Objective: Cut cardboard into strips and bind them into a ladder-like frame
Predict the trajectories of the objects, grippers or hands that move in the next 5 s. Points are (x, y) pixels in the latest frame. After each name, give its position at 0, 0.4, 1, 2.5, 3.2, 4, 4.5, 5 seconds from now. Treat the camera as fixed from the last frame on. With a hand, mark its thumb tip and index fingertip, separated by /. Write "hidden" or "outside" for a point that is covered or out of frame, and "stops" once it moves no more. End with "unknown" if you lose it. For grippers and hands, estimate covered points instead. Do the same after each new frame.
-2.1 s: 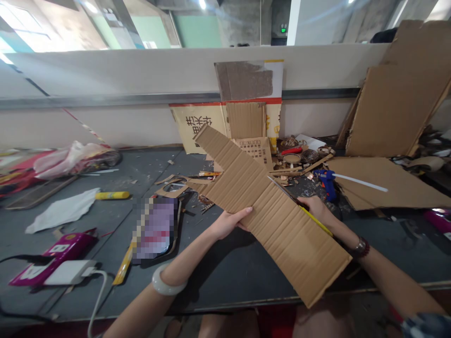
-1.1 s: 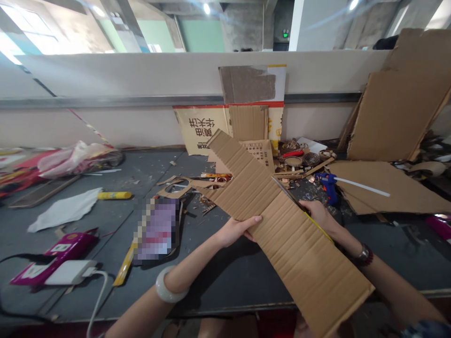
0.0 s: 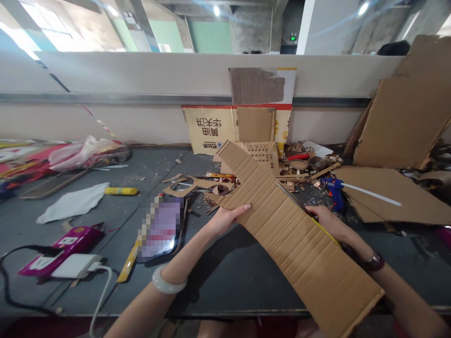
notched corrugated cardboard sheet: (290, 233) (294, 243) (296, 246) (295, 246) (300, 260) (298, 256) (300, 261) (297, 262)
left hand: (249, 207)/(247, 193) (252, 211)/(251, 196) (254, 213)/(254, 199) (254, 213)/(255, 203) (259, 220)/(261, 210) (258, 216)/(261, 208) (264, 227)/(266, 214) (263, 227)/(267, 214)
right hand: (303, 223)/(304, 224) (304, 226)/(304, 226) (302, 224)/(300, 225) (301, 220)/(302, 222) (300, 222)/(301, 223) (302, 217)/(305, 222) (297, 216)/(304, 221) (294, 216)/(302, 221)

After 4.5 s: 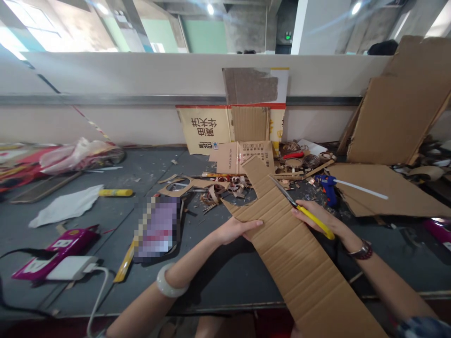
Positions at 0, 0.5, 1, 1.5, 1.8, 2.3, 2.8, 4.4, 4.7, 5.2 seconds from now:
notched corrugated cardboard sheet: (295, 255) (291, 256) (292, 256) (292, 256) (291, 256) (293, 255) (292, 255) (301, 263) stops
red and yellow handled scissors: (296, 206) (295, 208) (295, 207) (296, 208) (295, 208) (296, 206) (295, 207) (283, 213) stops
left hand: (259, 223)/(262, 211) (258, 224)/(262, 211) (258, 224)/(263, 213) (257, 223)/(262, 215) (259, 223)/(263, 215) (259, 221)/(263, 215) (257, 221)/(262, 213) (250, 209)/(250, 212) stops
right hand: (291, 212)/(298, 217) (288, 212)/(296, 217) (289, 211)/(298, 218) (291, 213)/(292, 215) (291, 213)/(289, 214) (292, 211)/(289, 212) (291, 210)/(290, 213) (285, 214)/(285, 218) stops

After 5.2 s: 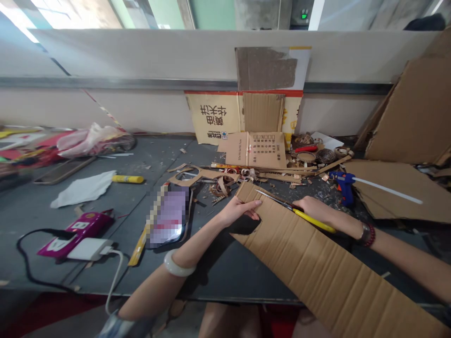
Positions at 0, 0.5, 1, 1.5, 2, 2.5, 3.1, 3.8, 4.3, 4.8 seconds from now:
notched corrugated cardboard sheet: (314, 265) (309, 267) (309, 266) (313, 272) (311, 272) (314, 274) (307, 273) (243, 135) (262, 143) (262, 143)
red and yellow handled scissors: (293, 208) (293, 210) (290, 210) (292, 210) (293, 207) (286, 205) (281, 201) (273, 226) (280, 224) (283, 217)
cardboard strip with yellow and red print: hidden hidden hidden hidden hidden hidden hidden (331, 220) (330, 220) (261, 204)
left hand: (261, 203)/(259, 206) (263, 206)/(262, 207) (265, 209)/(263, 209) (266, 209)/(265, 210) (265, 208)/(265, 209) (268, 210)/(265, 211) (264, 205)/(264, 208) (208, 150)/(190, 136) (260, 222)/(267, 218) (218, 189)/(227, 190)
right hand: (294, 211)/(294, 215) (295, 214)/(298, 216) (291, 211)/(294, 215) (293, 215)/(297, 215) (292, 214)/(296, 215) (287, 209)/(290, 208) (281, 203)/(283, 205) (269, 231)/(280, 219) (276, 224)/(283, 216) (279, 223)/(290, 212)

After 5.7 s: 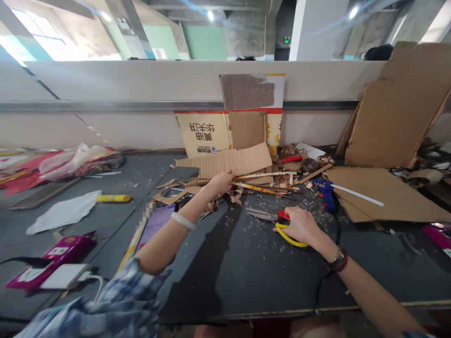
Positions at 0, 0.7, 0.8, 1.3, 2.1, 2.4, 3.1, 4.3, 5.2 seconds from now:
red and yellow handled scissors: (278, 222) (279, 222) (279, 222) (279, 220) (280, 213) stops
cardboard strip with yellow and red print: (255, 188) (248, 168) (244, 160) (241, 149) (257, 234) (265, 231) (281, 217) (278, 224) (302, 200)
long dark cardboard strip: hidden hidden hidden (244, 140) (254, 243) (262, 220) (253, 248) stops
long brown cardboard strip: (261, 175) (246, 179) (244, 174) (245, 149) (250, 238) (253, 236) (264, 264) stops
left hand: (230, 184)/(235, 179) (232, 180)/(231, 172) (234, 176)/(230, 168) (236, 153)/(229, 153) (265, 216)/(266, 217) (265, 224)/(267, 217) (274, 248)/(277, 248) (233, 263)/(241, 266) (223, 240)/(233, 245)
right hand: (276, 228)/(287, 219) (276, 227)/(287, 219) (277, 227)/(287, 219) (276, 227)/(288, 219) (271, 217)/(274, 224) (264, 225)/(265, 226) (278, 212)/(279, 211) (329, 181)/(317, 188) (383, 152)/(380, 168)

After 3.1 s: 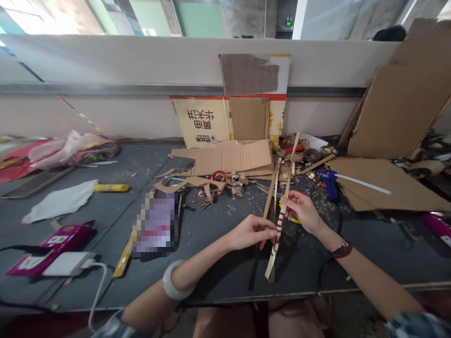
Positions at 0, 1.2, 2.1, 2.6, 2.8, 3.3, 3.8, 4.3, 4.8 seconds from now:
cardboard strip with yellow and red print: (283, 207) (281, 213) (304, 188) (261, 169) (257, 171) (254, 172) (251, 166) (256, 166) (256, 166)
left hand: (279, 235)/(280, 236) (238, 250)/(245, 252) (227, 228)/(237, 232) (252, 202)/(258, 197) (252, 197)/(259, 194) (256, 199)/(262, 202) stops
right hand: (282, 201)/(283, 200) (336, 169)/(322, 177) (397, 137)/(392, 155) unknown

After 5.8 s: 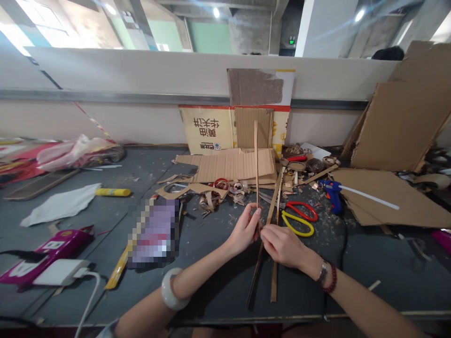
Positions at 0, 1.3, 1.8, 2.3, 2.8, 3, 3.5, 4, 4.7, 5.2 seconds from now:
cardboard strip with yellow and red print: (256, 175) (270, 188) (271, 184) (276, 194) (278, 196) (276, 196) (275, 200) (275, 214) (273, 213) (275, 223)
left hand: (261, 209)/(262, 210) (267, 218)/(273, 210) (270, 226)/(274, 217) (270, 230)/(275, 222) (271, 232)/(272, 230) (273, 234)/(272, 235) (272, 234)/(274, 226) (273, 244)/(279, 231) (273, 232)/(275, 228) (273, 241)/(278, 230)
right hand: (264, 239)/(263, 243) (275, 223)/(275, 228) (274, 227)/(270, 228) (285, 213)/(282, 213) (275, 221)/(273, 215) (275, 222)/(271, 220) (278, 222)/(271, 218) (297, 205)/(293, 202) (271, 226)/(268, 227) (299, 201)/(296, 198)

